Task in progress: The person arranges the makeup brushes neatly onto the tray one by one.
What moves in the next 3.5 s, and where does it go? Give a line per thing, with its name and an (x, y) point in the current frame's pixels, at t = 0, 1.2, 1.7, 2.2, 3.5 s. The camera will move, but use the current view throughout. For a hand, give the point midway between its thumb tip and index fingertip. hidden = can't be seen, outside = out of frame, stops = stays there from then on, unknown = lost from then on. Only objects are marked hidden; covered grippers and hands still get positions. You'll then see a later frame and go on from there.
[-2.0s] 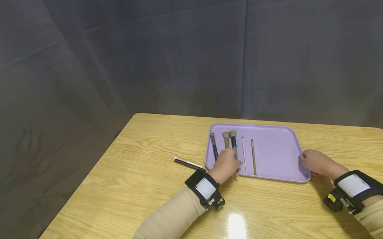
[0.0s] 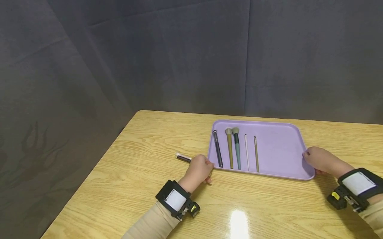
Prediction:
black makeup brush with pale tip: (186, 159) (186, 159) (195, 164) (186, 170) hidden
left hand: (212, 165) (194, 163) (190, 162) (185, 163) unknown

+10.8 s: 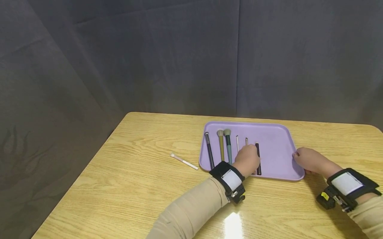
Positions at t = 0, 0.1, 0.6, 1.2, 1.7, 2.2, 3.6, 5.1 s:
left hand: (254, 156) (253, 157) (247, 155) (239, 156) (232, 159) (223, 160) (198, 163) (187, 160)

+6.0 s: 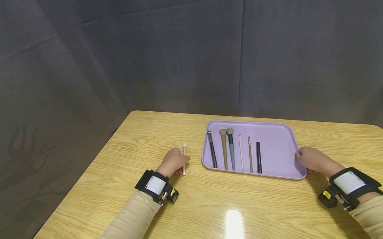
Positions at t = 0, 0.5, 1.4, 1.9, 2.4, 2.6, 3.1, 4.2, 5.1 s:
white makeup brush with fluffy tip: (184, 159) (188, 156) (201, 155) (207, 156) (211, 156) (212, 156) (215, 155) (221, 154) (227, 154)
left hand: (187, 159) (191, 153) (203, 153) (209, 153) (213, 155) (214, 154) (216, 154) (221, 152) (227, 153)

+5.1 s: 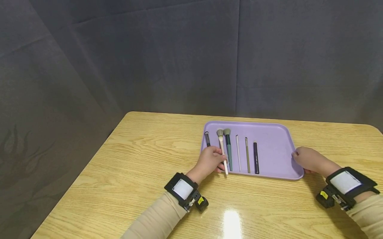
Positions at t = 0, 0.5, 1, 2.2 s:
white makeup brush with fluffy tip: (224, 155) (229, 156) (234, 156) (247, 156)
left hand: (224, 154) (229, 154) (234, 153) (246, 154)

